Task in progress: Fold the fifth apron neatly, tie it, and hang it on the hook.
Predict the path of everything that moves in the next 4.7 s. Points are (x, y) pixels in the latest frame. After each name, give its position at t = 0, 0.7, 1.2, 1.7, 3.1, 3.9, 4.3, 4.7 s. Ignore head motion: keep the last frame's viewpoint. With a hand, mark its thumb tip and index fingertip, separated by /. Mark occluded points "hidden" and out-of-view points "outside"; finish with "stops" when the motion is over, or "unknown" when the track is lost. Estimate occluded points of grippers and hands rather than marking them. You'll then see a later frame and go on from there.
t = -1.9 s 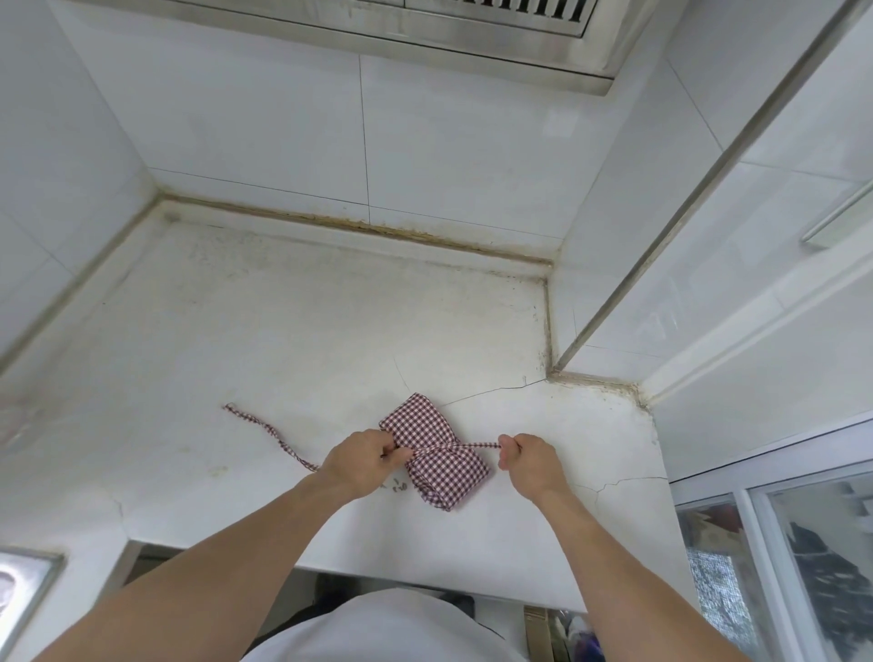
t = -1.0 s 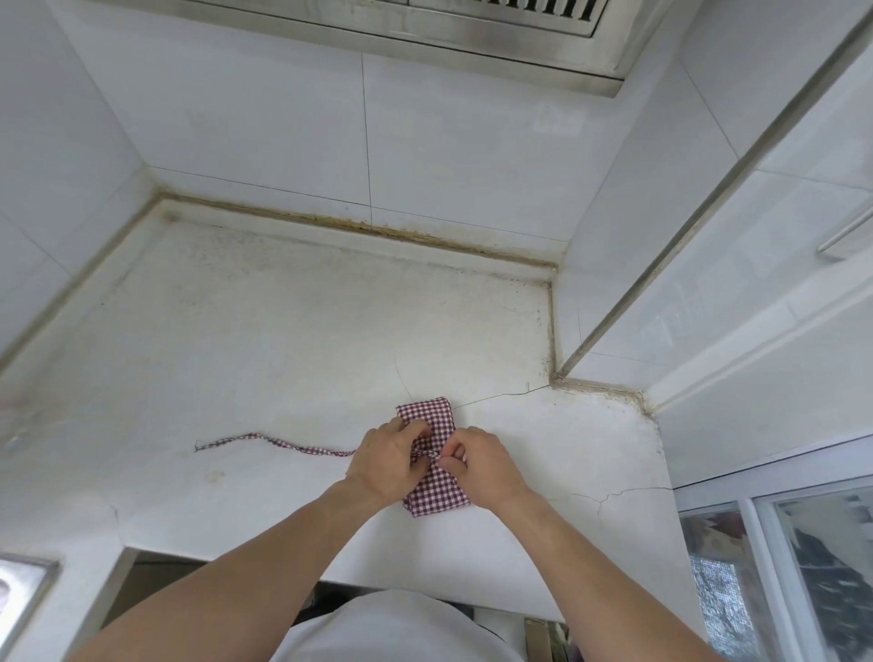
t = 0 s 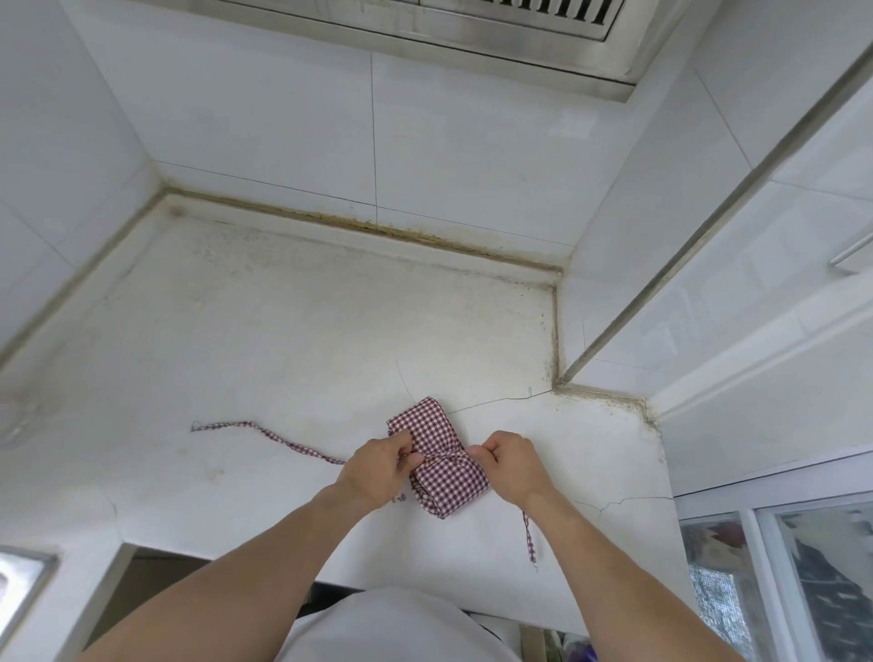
folded maroon checkered apron: (436, 457) (428, 453) (426, 480) (427, 485) (438, 504) (438, 505) (431, 494) (431, 493)
left hand: (418, 452)/(404, 462) (413, 428)/(404, 450) (414, 424)/(403, 449) (421, 451)/(441, 456) (446, 471)/(438, 478) (446, 460)/(438, 486) (440, 451)/(447, 474) (439, 457)/(427, 476)
right hand: (470, 445)/(484, 461) (436, 455)/(464, 457) (443, 473)/(458, 478) (452, 478)/(461, 487) (441, 484)/(448, 486) (459, 480)/(458, 470) (433, 485)/(432, 475) (438, 472)/(445, 484)

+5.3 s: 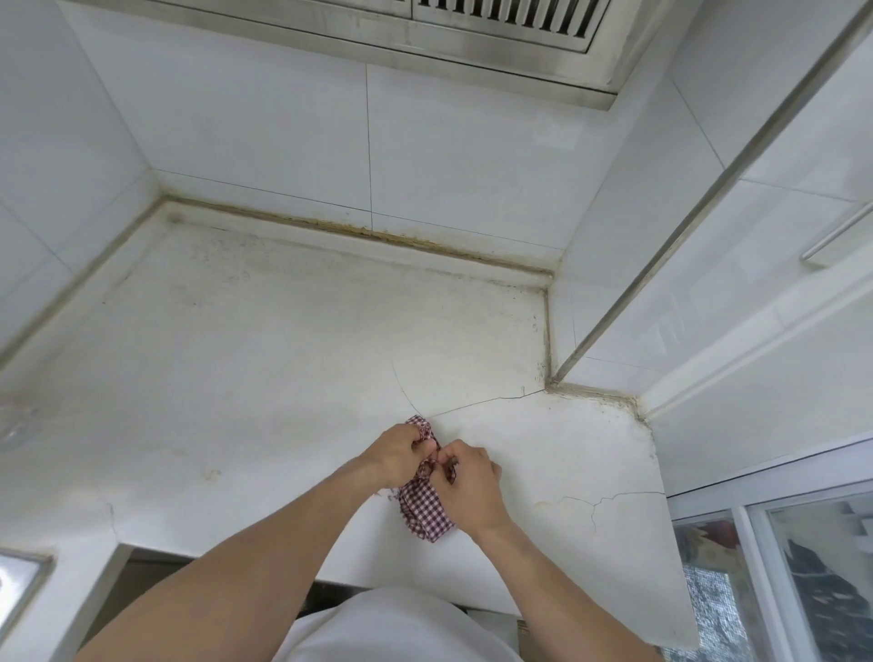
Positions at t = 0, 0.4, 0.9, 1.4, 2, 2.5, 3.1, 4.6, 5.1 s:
folded maroon checkered apron: (423, 483) (423, 478) (421, 474) (423, 453) (415, 449) (417, 447) (440, 454) (717, 302) outside
left hand: (429, 437)/(420, 456) (428, 429)/(427, 449) (423, 431)/(415, 445) (403, 412)/(401, 426) (402, 398)/(393, 403) (368, 398)/(366, 401) (444, 380)/(454, 383) (850, 195)/outside unknown
right hand: (435, 466)/(435, 463) (430, 467)/(432, 469) (439, 457)/(431, 466) (446, 476)/(447, 489) (421, 464)/(431, 439) (453, 458)/(456, 472) (450, 410)/(441, 433) (847, 246)/(836, 251) unknown

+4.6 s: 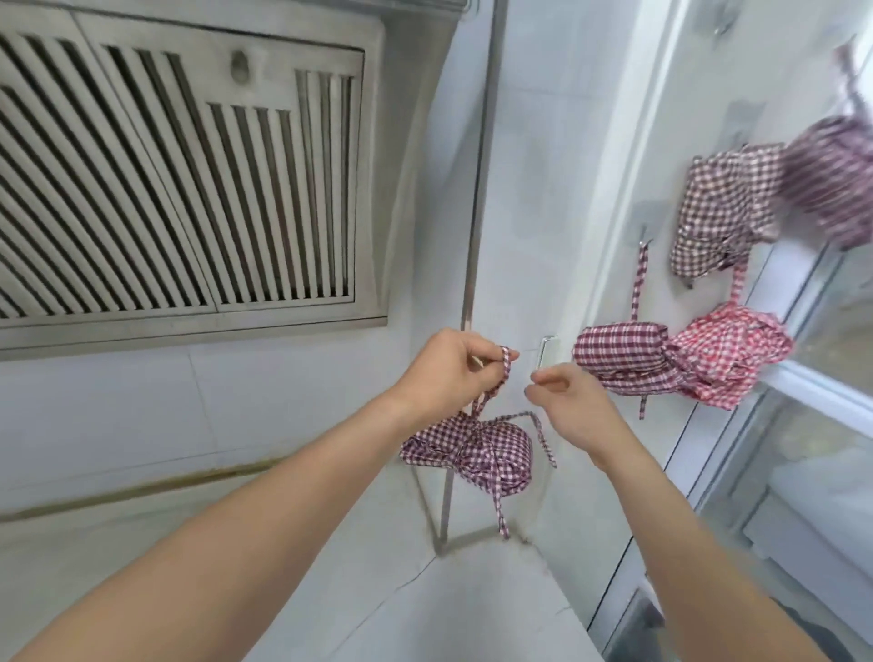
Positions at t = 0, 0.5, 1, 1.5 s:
folded maroon checkered apron: (472, 449) (648, 334) (742, 131) (667, 183)
left hand: (502, 366)/(514, 373) (646, 175)/(635, 153) outside/(721, 9) (703, 73)/(675, 106)
right hand: (528, 384)/(527, 386) (688, 174)/(680, 184) outside/(756, 29) (720, 81)/(719, 103)

